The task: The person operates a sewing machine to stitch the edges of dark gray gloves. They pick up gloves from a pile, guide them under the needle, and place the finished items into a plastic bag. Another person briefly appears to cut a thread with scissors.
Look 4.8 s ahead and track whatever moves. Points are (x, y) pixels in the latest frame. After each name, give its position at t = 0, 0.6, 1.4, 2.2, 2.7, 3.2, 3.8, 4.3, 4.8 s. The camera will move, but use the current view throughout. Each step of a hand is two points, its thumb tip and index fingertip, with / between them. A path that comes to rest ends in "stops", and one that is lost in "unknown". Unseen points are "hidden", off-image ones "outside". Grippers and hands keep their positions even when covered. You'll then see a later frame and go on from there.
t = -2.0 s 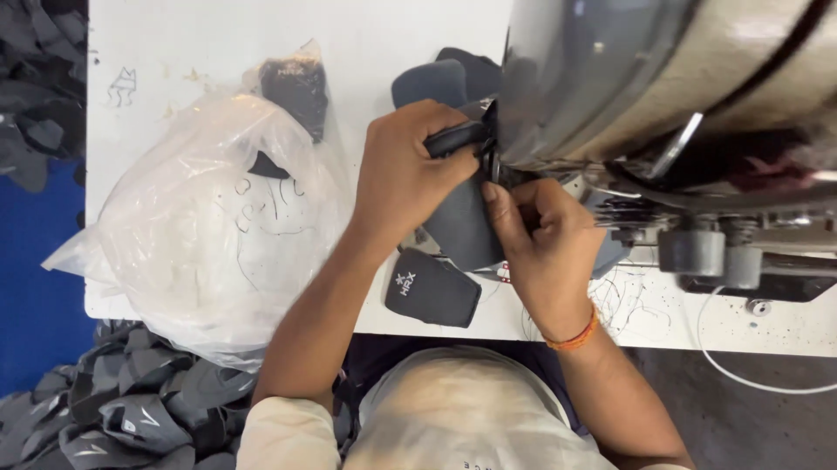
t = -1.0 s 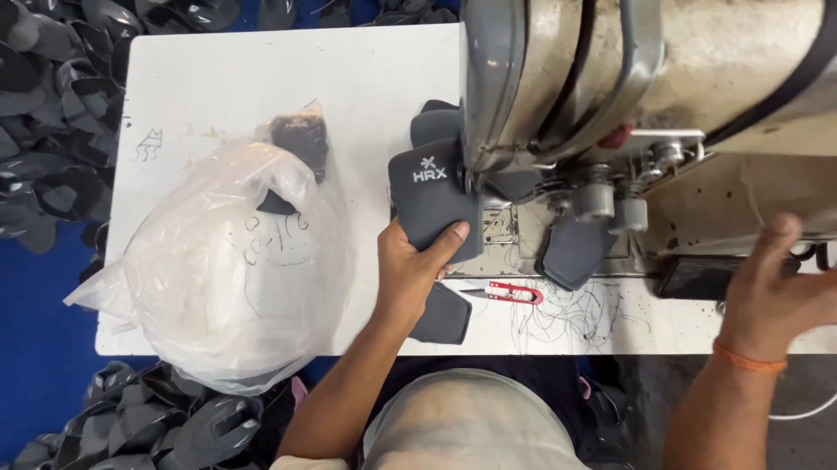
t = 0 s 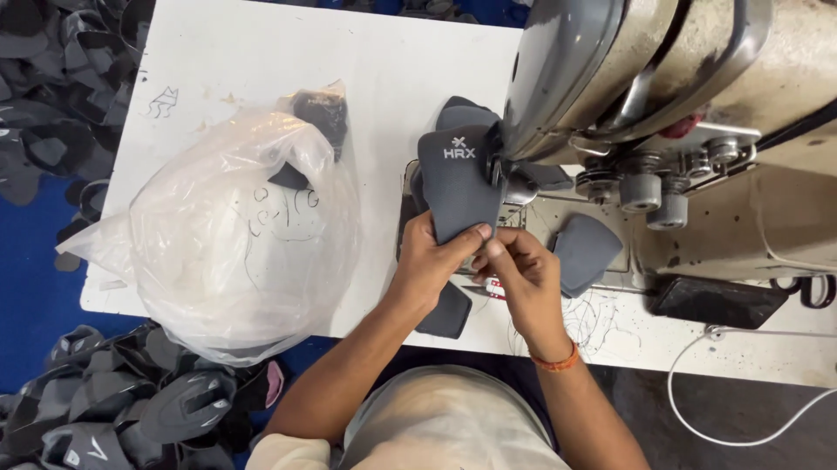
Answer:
dark gray HRX fabric piece: (460, 180) (446, 150) (425, 169) (435, 190) (432, 173) (427, 187) stops
dark gray HRX fabric piece: (289, 176) (289, 176) (289, 176) (289, 176) (289, 176) (294, 165) (407, 263) (471, 287) (476, 214)
left hand: (483, 227)/(478, 232) (460, 198)/(453, 221) (428, 187)/(417, 199) (463, 242)/(456, 271) (462, 214)/(464, 244) (307, 168)/(284, 162) (385, 285)/(381, 276) (479, 281)/(474, 256) (475, 175)/(467, 160)
right hand: (493, 243)/(481, 243) (490, 211)/(487, 225) (494, 216)/(495, 232) (484, 219)/(483, 231) (781, 267)/(804, 271) (623, 260)/(640, 248) (449, 306)/(442, 274) (501, 283)/(502, 272) (496, 202)/(508, 219)

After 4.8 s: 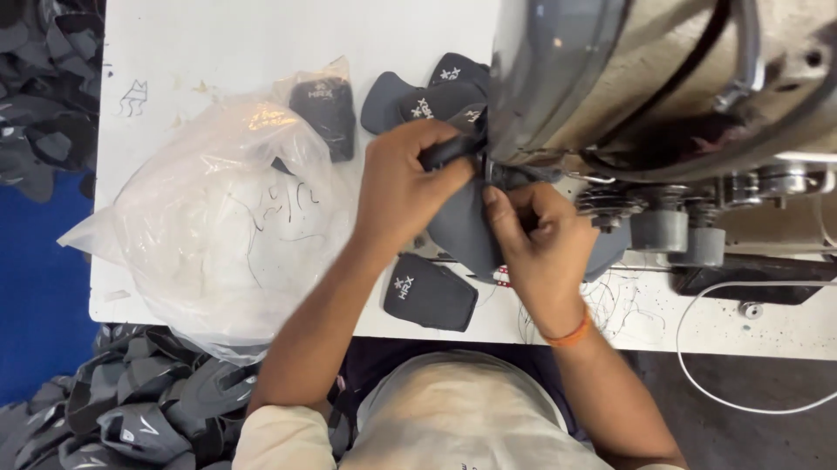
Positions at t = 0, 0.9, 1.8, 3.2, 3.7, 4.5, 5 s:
dark gray HRX fabric piece: (467, 211) (435, 194) (411, 210) (399, 171) (396, 179) (418, 203) (410, 187)
left hand: (464, 164)/(454, 146) (470, 205)/(464, 196) (465, 226)/(462, 232) (457, 203)/(459, 238) (404, 183)/(396, 205) (462, 241)/(470, 264) (451, 215)/(461, 240)
right hand: (491, 194)/(507, 211) outside (482, 235)/(470, 238) (486, 210)/(477, 224) (486, 208)/(486, 217) (480, 211)/(479, 223) (811, 268)/outside

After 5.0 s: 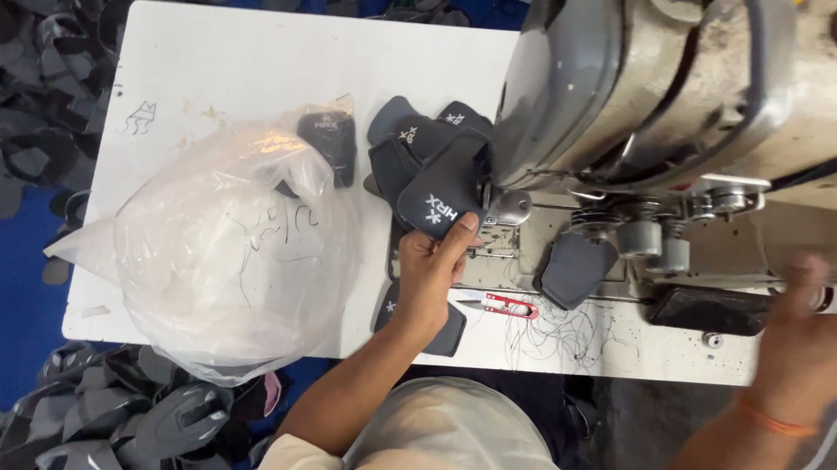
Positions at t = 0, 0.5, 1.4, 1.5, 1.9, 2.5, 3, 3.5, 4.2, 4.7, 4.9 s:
dark gray HRX fabric piece: (442, 189) (464, 180) stops
dark gray HRX fabric piece: (328, 144) (328, 144) (272, 87) (280, 73) (362, 184) (309, 260) (261, 250) (330, 241) (396, 278) (495, 325) (503, 298)
translucent plastic bag: (229, 251) (229, 251) (209, 209) (205, 201) (290, 211) (251, 232) (231, 143) stops
left hand: (470, 221)/(477, 246) (430, 272)/(409, 257) (325, 155)/(292, 134) (336, 158)/(302, 135) (363, 143)/(332, 115) (297, 271)/(305, 243) (290, 265)/(249, 233) (342, 249)/(334, 233) (382, 276)/(371, 267) (501, 315)/(497, 275) (513, 293)/(509, 256)

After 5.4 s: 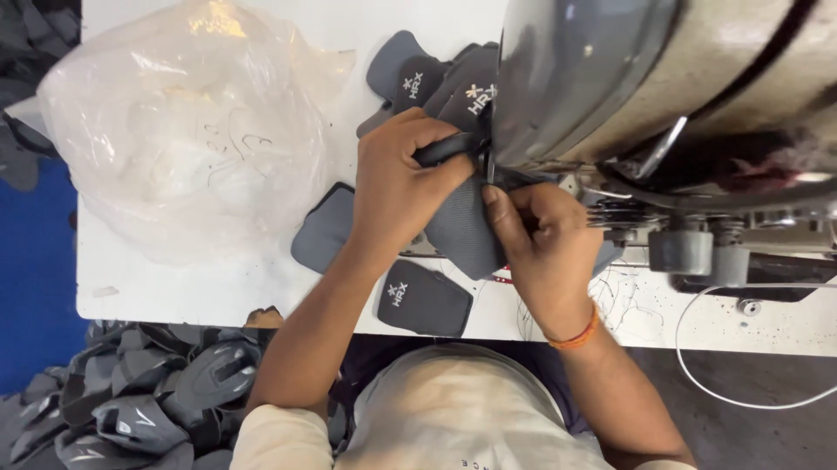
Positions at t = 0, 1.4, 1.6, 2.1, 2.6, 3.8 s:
dark gray HRX fabric piece: (467, 215) (454, 193) (456, 190) (445, 192) (438, 172) (415, 183)
left hand: (463, 158)/(458, 139) (485, 213)/(470, 201) (480, 228)/(471, 219) (477, 238)/(472, 243) (466, 223)/(458, 234) (417, 188)/(407, 209)
right hand: (491, 191)/(512, 209) (709, 249)/(708, 237) (502, 247)/(487, 237) (498, 245)/(490, 244) (486, 232)/(481, 233) (503, 216)/(502, 231)

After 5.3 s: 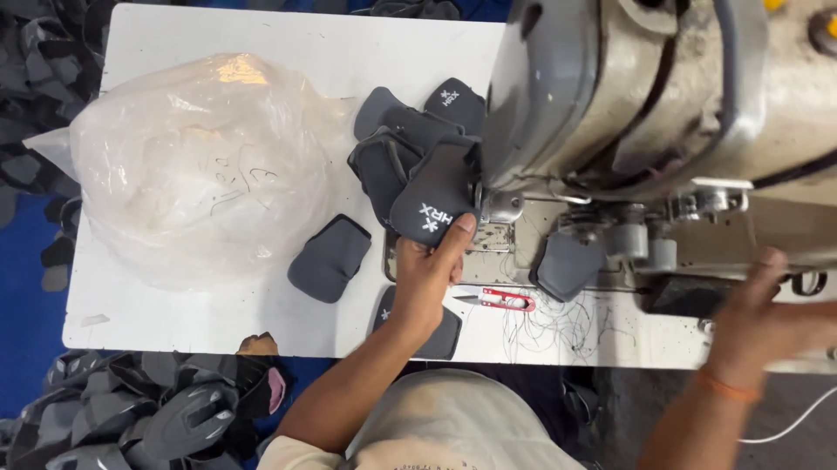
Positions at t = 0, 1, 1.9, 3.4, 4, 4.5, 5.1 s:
dark gray HRX fabric piece: (438, 196) (428, 179) (428, 179) (428, 179) (428, 179) hidden hidden
dark gray HRX fabric piece: (330, 258) (362, 275) (470, 388) (444, 222) (422, 208) (423, 207) (427, 200)
left hand: (465, 219)/(469, 234) (357, 273)/(337, 247) (454, 368)/(455, 352) (443, 175)/(438, 157) (452, 228)/(447, 222) (456, 229)/(449, 224) (456, 239)/(454, 253)
right hand: (768, 267)/(832, 281) (453, 333)/(447, 315) (488, 395)/(477, 379) (470, 212)/(485, 225) (652, 235)/(659, 224) unknown

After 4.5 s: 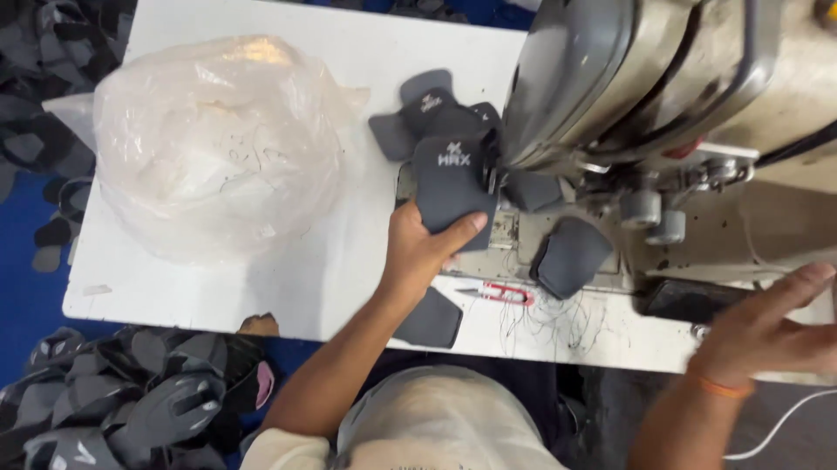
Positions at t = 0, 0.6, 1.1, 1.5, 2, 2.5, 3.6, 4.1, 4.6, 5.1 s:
dark gray HRX fabric piece: (454, 191) (459, 183) (460, 174) (464, 152) (437, 183) (444, 181) (450, 200) (451, 188) (452, 168) (448, 161)
left hand: (481, 216)/(473, 212) (480, 226)/(476, 240) (478, 219)/(471, 233) (467, 187)/(457, 216) (471, 202)/(487, 226) (474, 198)/(470, 202) (451, 234)/(446, 266) (472, 217)/(470, 248) (480, 197)/(475, 222) (471, 257)/(464, 273)

